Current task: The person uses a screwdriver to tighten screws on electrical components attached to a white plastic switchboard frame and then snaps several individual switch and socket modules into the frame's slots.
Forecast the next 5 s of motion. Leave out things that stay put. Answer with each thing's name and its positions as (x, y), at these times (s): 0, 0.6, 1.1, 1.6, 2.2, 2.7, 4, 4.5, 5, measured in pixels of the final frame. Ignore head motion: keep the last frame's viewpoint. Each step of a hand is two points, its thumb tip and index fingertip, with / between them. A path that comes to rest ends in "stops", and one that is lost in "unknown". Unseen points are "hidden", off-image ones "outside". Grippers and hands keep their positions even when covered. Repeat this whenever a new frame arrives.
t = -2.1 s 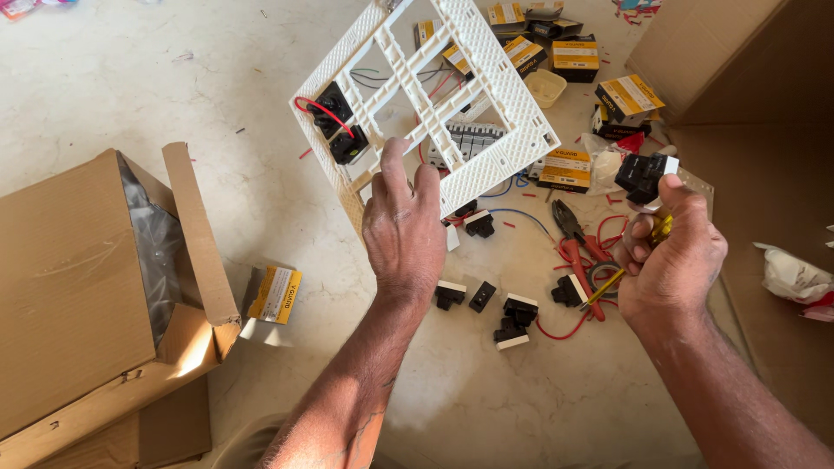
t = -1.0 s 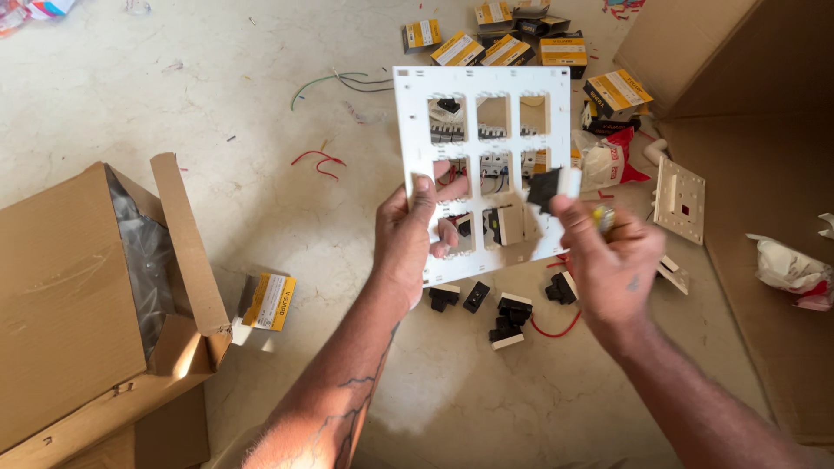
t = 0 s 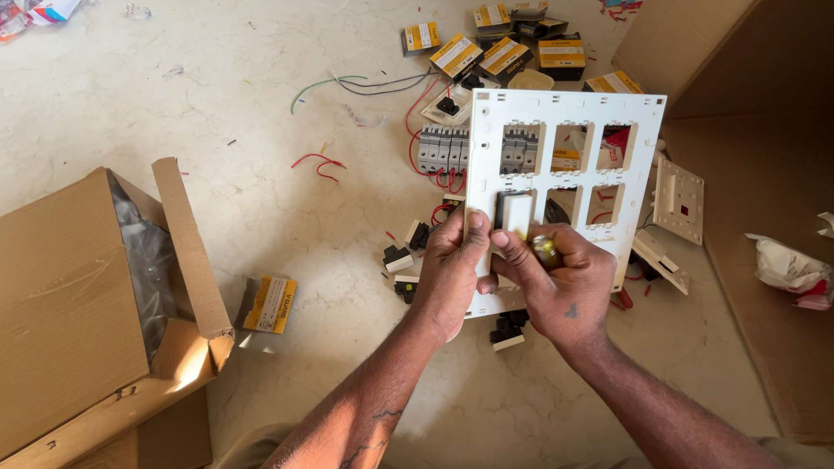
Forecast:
white plastic switchboard frame: (560, 199) (568, 204) (562, 203) (572, 203) (562, 208) (572, 210) (459, 176) (518, 198) (505, 190)
yellow-handled screwdriver: (545, 248) (537, 247) (531, 247) (546, 244) (548, 239) (557, 233) (518, 272) (545, 228) (533, 234)
black and white switch module: (515, 214) (508, 218) (502, 219) (512, 225) (513, 229) (518, 231) (422, 186) (480, 204) (469, 201)
black and white switch module: hidden hidden hidden hidden hidden hidden (480, 277) (512, 216) (504, 220)
left hand: (474, 212)/(495, 230) (471, 208)/(494, 229) (482, 210)/(499, 217) (517, 247)/(510, 236) (525, 248)/(518, 229) (536, 244)/(527, 229) (400, 170)/(423, 197) (498, 222)/(482, 215) (489, 219)/(472, 210)
right hand: (503, 238)/(514, 244) (495, 241)/(514, 242) (489, 244)/(504, 236) (505, 245)/(530, 230) (514, 246)/(530, 253) (526, 220)/(532, 252) (487, 301)/(497, 275) (500, 242)/(523, 212) (492, 241)/(511, 210)

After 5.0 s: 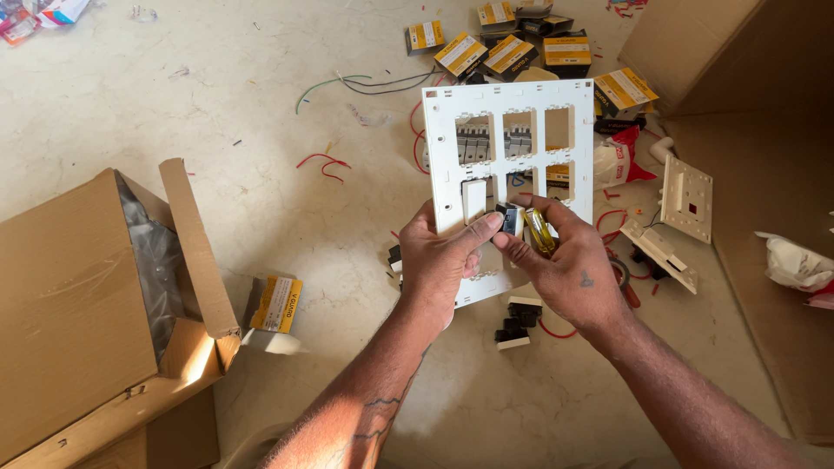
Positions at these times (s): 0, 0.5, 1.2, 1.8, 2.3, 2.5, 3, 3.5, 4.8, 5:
white plastic switchboard frame: (511, 189) (542, 197) (534, 199) (559, 207) (563, 207) (570, 213) (572, 214) (569, 209) (458, 168) (452, 167)
yellow-handled screwdriver: (540, 233) (566, 225) (552, 238) (554, 233) (559, 232) (564, 236) (569, 257) (569, 274) (537, 336) (539, 320)
black and white switch module: (474, 201) (502, 207) (498, 213) (508, 220) (517, 222) (507, 226) (511, 228) (516, 231) (413, 179) (410, 178)
black and white switch module: (509, 219) (526, 212) (516, 212) (527, 222) (535, 223) (527, 228) (529, 232) (533, 234) (432, 177) (430, 174)
black and white switch module: (511, 337) (511, 337) (511, 337) (511, 337) (511, 337) (511, 337) (511, 337) (511, 337) (485, 343) (482, 344)
left hand: (495, 219)/(478, 209) (489, 208)/(492, 195) (480, 210)/(497, 219) (489, 212)/(502, 215) (506, 218)/(506, 200) (525, 237)/(516, 218) (527, 243)/(516, 216) (528, 245)/(513, 217) (424, 181)/(422, 184) (427, 185)/(415, 184)
right hand: (498, 240)/(517, 209) (513, 227)/(548, 208) (508, 236)/(525, 217) (511, 246)/(519, 240) (519, 233)/(523, 247) (531, 217)/(545, 265) (538, 219)/(547, 260) (543, 229)/(541, 247) (500, 356)/(489, 349) (492, 351)/(482, 329)

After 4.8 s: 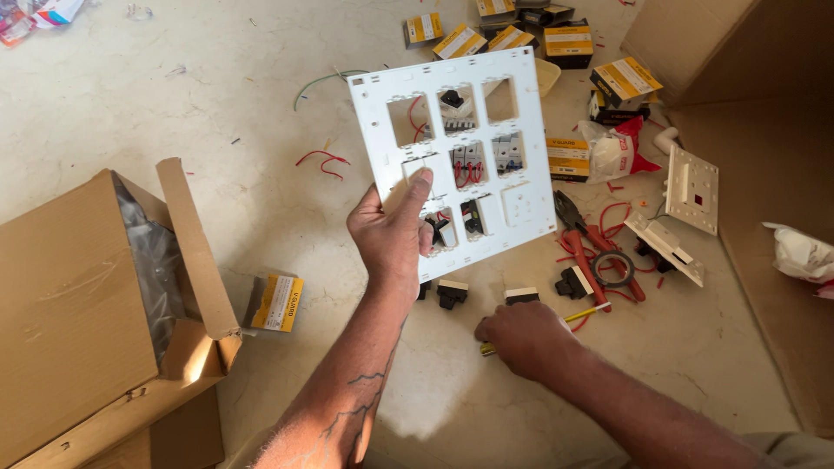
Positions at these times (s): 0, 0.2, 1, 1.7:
white plastic switchboard frame: (459, 163) (453, 161) (468, 145) (497, 152)
yellow-handled screwdriver: (541, 331) (542, 315) (519, 338) (564, 211)
black and white switch module: (413, 175) (410, 174) (417, 173) (437, 177)
black and white switch module: (433, 172) (431, 169) (439, 167) (461, 172)
black and white switch module: (489, 339) (485, 340) (479, 353) (540, 214)
left hand: (425, 177)/(422, 180) (428, 180)/(416, 180) (408, 203)/(411, 184) (462, 195)/(448, 181)
right hand: (503, 352)/(492, 344) (496, 346)/(486, 325) (490, 366)/(481, 329) (539, 236)/(534, 215)

